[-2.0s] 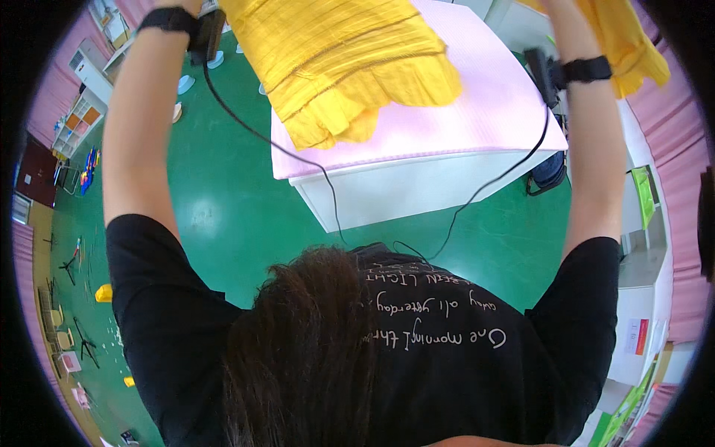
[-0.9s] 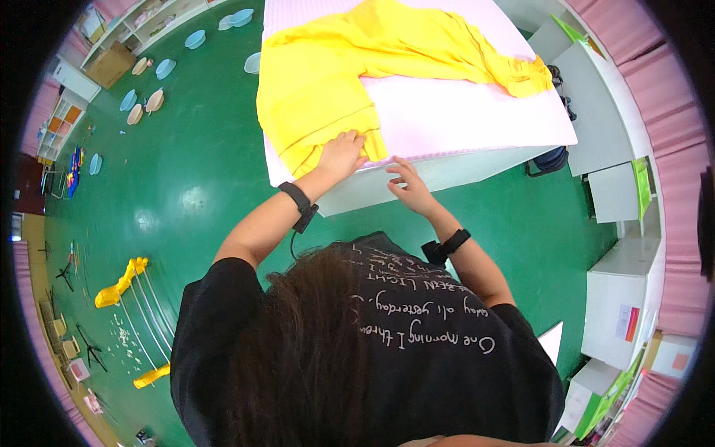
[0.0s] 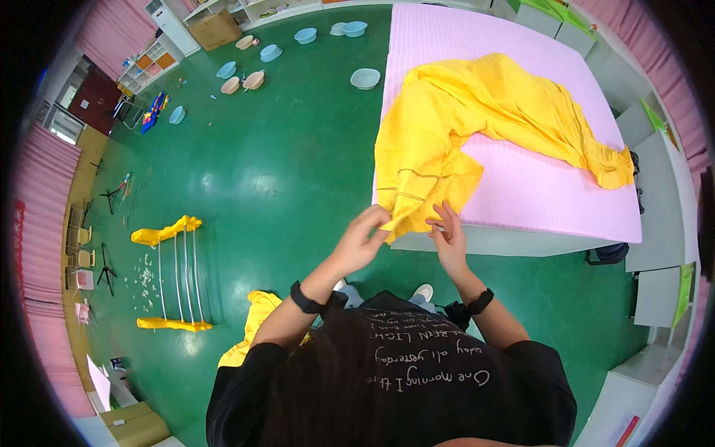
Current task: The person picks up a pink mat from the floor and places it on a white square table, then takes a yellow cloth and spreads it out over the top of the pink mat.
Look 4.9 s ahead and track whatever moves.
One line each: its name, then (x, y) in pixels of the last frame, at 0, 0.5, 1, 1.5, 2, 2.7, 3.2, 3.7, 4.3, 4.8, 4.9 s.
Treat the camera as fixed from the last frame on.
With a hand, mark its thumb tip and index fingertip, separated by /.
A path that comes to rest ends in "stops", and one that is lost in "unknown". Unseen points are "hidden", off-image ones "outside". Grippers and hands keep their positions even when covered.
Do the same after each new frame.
yellow ruffled cloth: (475, 103) (422, 117) (413, 97) (435, 73) (408, 33) (436, 18) (456, 48) (447, 40) (436, 30) (448, 48) (443, 42)
left hand: (389, 232)/(388, 226) (282, 217)/(280, 215) (287, 160)/(290, 160) (321, 102)/(322, 101) (326, 66)/(328, 65) (372, 23)/(374, 25) (404, 46)/(420, 48) (409, 37)/(417, 43) (406, 8)/(410, 13) stops
right hand: (436, 227)/(443, 204) (394, 160)/(427, 143) (454, 127)/(475, 114) (496, 107)/(502, 107) (449, 45)/(470, 30) (391, 30)/(387, 25) (452, 76)/(474, 85) (447, 43)/(461, 52) (385, 4)/outside (403, 29)/(414, 29) (397, 31)/(411, 33)

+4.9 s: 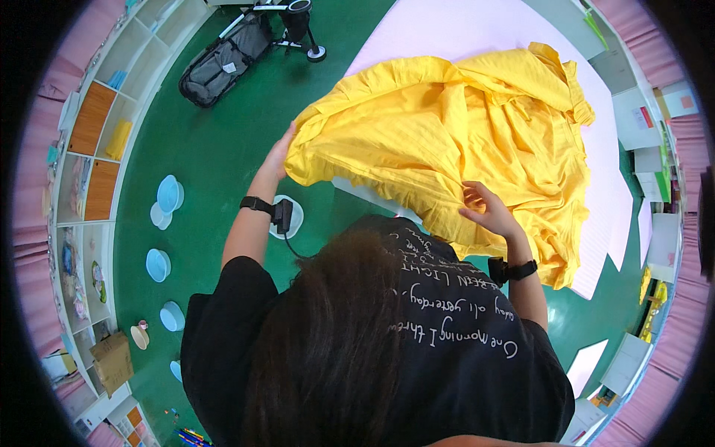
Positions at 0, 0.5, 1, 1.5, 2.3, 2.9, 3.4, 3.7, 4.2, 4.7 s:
yellow ruffled cloth: (469, 140) (457, 144) (455, 146) (458, 148) (498, 169) (524, 191) (572, 227) (588, 233) (593, 238) (596, 244)
left hand: (296, 126)/(312, 129) (290, 125)/(297, 122) (291, 139)/(291, 140) (301, 144)/(303, 147) (313, 158)/(315, 159) (479, 269)/(476, 265) (566, 266)/(574, 257) (591, 277)/(595, 266) (583, 284)/(580, 275) (584, 287)/(584, 284)
right hand: (462, 212)/(464, 187) (481, 234)/(475, 213) (477, 256)/(465, 241) (481, 250)/(471, 233) (529, 275)/(529, 272) (560, 260)/(559, 259) (622, 274)/(618, 271) (639, 244)/(636, 241) (613, 280)/(610, 278) (609, 245)/(605, 244)

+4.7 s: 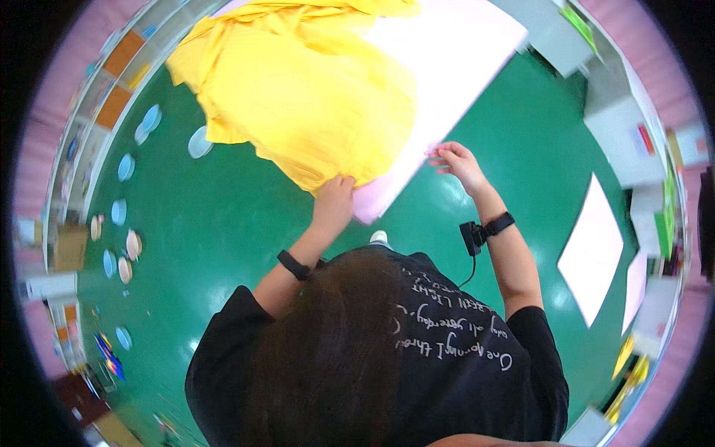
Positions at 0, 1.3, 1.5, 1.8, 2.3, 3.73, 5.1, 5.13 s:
yellow ruffled cloth: (302, 84) (354, 88) (349, 86) (364, 86) (360, 99) (362, 109) (350, 53) (347, 51)
left hand: (350, 194)/(350, 189) (392, 223)/(387, 211) (389, 224)/(381, 204) (367, 223)/(361, 211) (366, 226)/(367, 227) (365, 247)/(361, 240) (420, 52)/(403, 42) (417, 50)/(401, 40)
right hand: (440, 151)/(434, 151) (465, 108)/(445, 98) (462, 96)/(452, 93) (482, 76)/(471, 70) (497, 76)/(487, 68) (474, 130)/(472, 133) (568, 166)/(566, 168) (568, 164)/(566, 166)

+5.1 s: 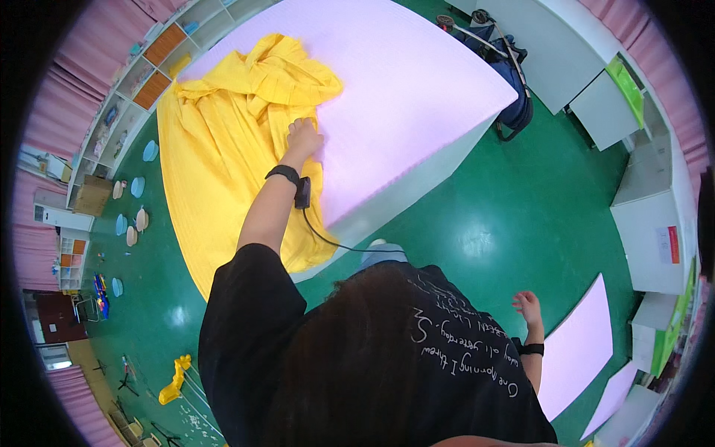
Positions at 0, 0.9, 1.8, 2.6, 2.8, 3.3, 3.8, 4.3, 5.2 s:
yellow ruffled cloth: (235, 151) (245, 121) (355, 97) (392, 94) (393, 99) (408, 90) (439, 86) (422, 105) (443, 82)
left hand: (323, 137)/(311, 123) (317, 105)/(312, 101) (450, 133)/(451, 130) (465, 131)/(466, 123) (466, 143)/(461, 131) (476, 148)/(466, 122) (485, 149)/(479, 125) (449, 171)/(440, 171) (422, 177)/(407, 177)
right hand: (519, 294)/(517, 295) (539, 164)/(538, 167) (441, 76)/(434, 83) (510, 83)/(497, 85) (499, 87)/(487, 92) (437, 57)/(432, 67) (493, 57)/(485, 61) (504, 71)/(495, 78) (518, 49)/(502, 44)

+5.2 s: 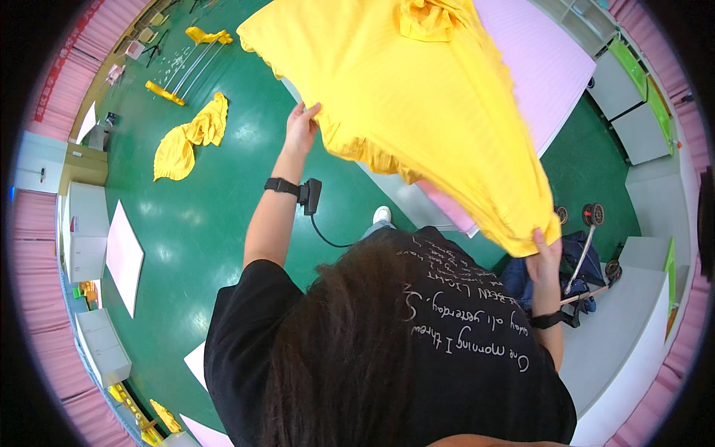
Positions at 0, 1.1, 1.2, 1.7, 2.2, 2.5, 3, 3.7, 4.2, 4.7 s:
yellow ruffled cloth: (413, 95) (413, 110) (425, 108) (418, 106) (407, 101) (406, 97) (434, 79) (431, 69) (470, 72) (452, 44)
left hand: (317, 105)/(320, 97) (326, 149)/(322, 141) (363, 151)/(365, 142) (440, 222)/(457, 216) (438, 225)/(445, 224) (440, 224)/(447, 224) (486, 217)/(487, 213) (499, 125)/(481, 121) (552, 163)/(547, 162) (494, 71)/(472, 64)
right hand: (535, 230)/(539, 209) (470, 244)/(471, 235) (468, 247)/(468, 237) (463, 249)/(464, 245) (474, 251)/(479, 248) (485, 253)/(489, 255) (505, 266)/(504, 269) (561, 253)/(559, 253) (579, 180)/(577, 182) (603, 149)/(601, 149)

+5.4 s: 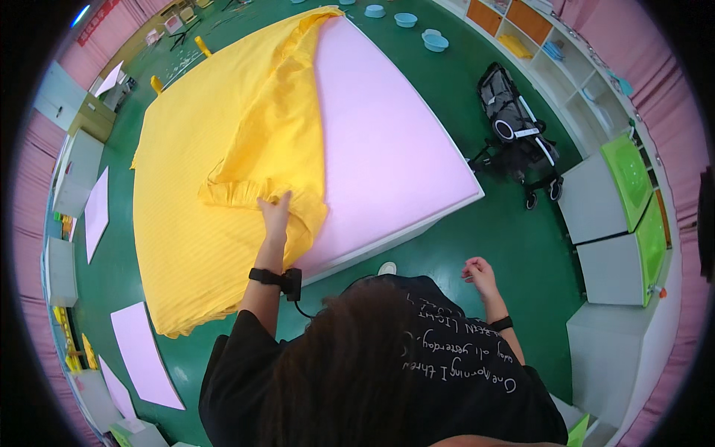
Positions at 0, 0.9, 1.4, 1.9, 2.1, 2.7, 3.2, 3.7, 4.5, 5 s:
yellow ruffled cloth: (229, 168) (309, 148) (326, 141) (375, 126) (393, 128) (408, 118) (386, 121) (383, 148) (382, 166) (371, 162)
left hand: (287, 196)/(278, 196) (373, 185)/(355, 174) (420, 154)/(419, 142) (496, 179)/(501, 168) (500, 183)/(501, 175) (441, 170)/(431, 162) (458, 197)/(446, 194) (458, 211)/(446, 207) (456, 224)/(439, 225) (457, 221)/(442, 219)
right hand: (469, 262)/(467, 262) (513, 210)/(512, 212) (494, 170)/(493, 171) (472, 140)/(460, 147) (477, 153)/(463, 149) (492, 134)/(473, 133) (486, 160)/(469, 160) (478, 176)/(463, 176) (480, 185)/(469, 186) (483, 190)/(470, 191)

